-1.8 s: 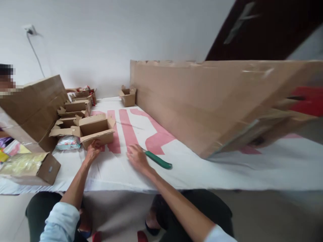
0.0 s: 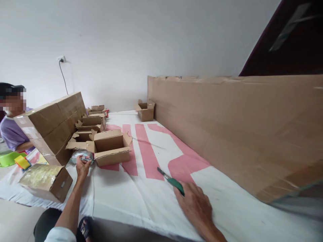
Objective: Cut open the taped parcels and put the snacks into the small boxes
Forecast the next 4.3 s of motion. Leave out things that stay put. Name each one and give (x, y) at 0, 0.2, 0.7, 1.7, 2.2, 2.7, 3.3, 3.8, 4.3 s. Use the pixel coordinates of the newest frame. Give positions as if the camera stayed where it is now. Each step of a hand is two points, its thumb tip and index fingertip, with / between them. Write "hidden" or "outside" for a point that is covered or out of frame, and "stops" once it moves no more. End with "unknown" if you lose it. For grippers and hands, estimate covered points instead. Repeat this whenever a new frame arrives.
light blue snack packet: (82, 157) (82, 157) (83, 153) (83, 146) (81, 146) (81, 147) (84, 149) stops
left hand: (91, 160)/(85, 157) (91, 159)/(83, 155) (92, 154)/(86, 150) (91, 145)/(88, 144) (91, 144)/(86, 143) (93, 153)/(90, 148) (100, 193)/(102, 190) (33, 183)/(29, 179) unknown
right hand: (178, 186)/(177, 185) (178, 186)/(177, 184) (179, 187)/(177, 184) (176, 185)/(175, 183) (174, 183)/(173, 181) (172, 182)/(171, 180) (174, 186)/(173, 184) (176, 190)/(176, 187) (177, 189)/(177, 188)

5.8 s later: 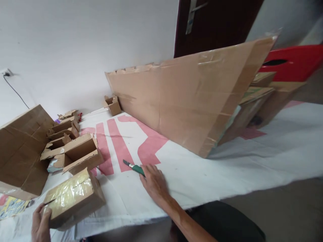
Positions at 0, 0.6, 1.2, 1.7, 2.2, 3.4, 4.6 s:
green utility knife: (136, 169) (140, 171) (143, 169) (110, 179) (106, 180) (106, 180) (73, 194)
small parcel with yellowish tape: hidden (78, 201) (78, 205) (78, 207) (83, 204) (79, 208) (78, 211)
right hand: (143, 174)/(139, 169) (145, 175)/(145, 174) (145, 175)/(146, 171) (106, 185)/(114, 187) (103, 188)/(111, 188) (103, 188)/(111, 188) (77, 195)/(76, 196)

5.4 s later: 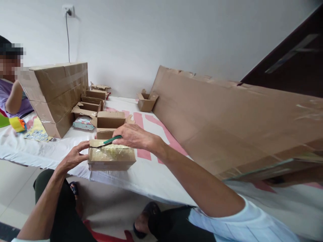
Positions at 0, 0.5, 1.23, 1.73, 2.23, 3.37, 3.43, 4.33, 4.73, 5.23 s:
green utility knife: (110, 141) (111, 139) (121, 141) (135, 143) (164, 142) (164, 173) stops
small parcel with yellowish tape: (111, 155) (111, 155) (113, 155) (114, 153) (114, 153) (113, 154) (112, 155) (115, 162) (116, 160) (116, 156)
left hand: (94, 155)/(97, 146) (95, 150)/(97, 144) (96, 151)/(98, 144) (98, 150)/(100, 144) (98, 149)/(100, 142) (98, 158)/(97, 138) (98, 159)/(97, 137) (99, 173)/(96, 139) (99, 168)/(96, 137) (99, 162)/(96, 137)
right hand: (113, 142)/(116, 144) (113, 135)/(119, 141) (124, 138)/(128, 143) (139, 142)/(142, 148) (167, 142)/(163, 145) (132, 163)/(129, 165) (130, 162)/(128, 165) (133, 159)/(131, 145) (142, 150)/(136, 145) (126, 157)/(131, 159)

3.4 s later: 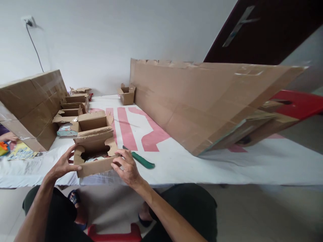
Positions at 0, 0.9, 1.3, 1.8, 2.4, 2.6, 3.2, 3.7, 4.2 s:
small parcel with yellowish tape: (96, 158) (99, 164) (101, 163) (100, 159) stops
Super Meal snack pouch: (95, 159) (95, 159) (95, 159) (95, 159) (95, 159) (95, 159) (96, 165) (100, 160) (101, 161)
left hand: (82, 166)/(80, 144) (85, 179)/(77, 147) (85, 175)/(78, 145) (84, 169)/(79, 145) (86, 174)/(82, 146) (87, 174)/(82, 146) (87, 172)/(82, 145) (87, 170)/(83, 145) (87, 169)/(85, 148)
right hand: (113, 161)/(112, 164) (115, 157)/(112, 145) (122, 146)/(116, 144) (110, 157)/(114, 158) (112, 166)/(113, 165) (113, 167)/(114, 165) (114, 164)/(113, 167) (110, 154)/(111, 157) (111, 155)/(111, 157)

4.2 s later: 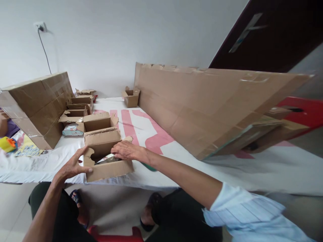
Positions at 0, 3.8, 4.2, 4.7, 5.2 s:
Super Meal snack pouch: (107, 159) (100, 115) (100, 110) (100, 113) (63, 106)
left hand: (92, 167)/(90, 147) (96, 122)/(93, 116) (96, 118)/(91, 111) (96, 117)/(92, 112) (59, 116)/(52, 111)
right hand: (115, 155)/(115, 157) (111, 115)/(112, 115) (111, 110)/(111, 109) (111, 112)/(111, 110) (118, 140)/(117, 130)

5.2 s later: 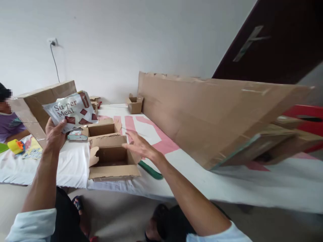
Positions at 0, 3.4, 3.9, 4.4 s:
empty open cardboard box: (102, 129) (114, 130) (108, 131) (109, 128)
Super Meal snack pouch: (72, 112) hidden (72, 142) (90, 117)
right hand: (122, 146)/(121, 136) (127, 141)/(126, 141) (122, 141)/(119, 139) (122, 141)/(118, 135)

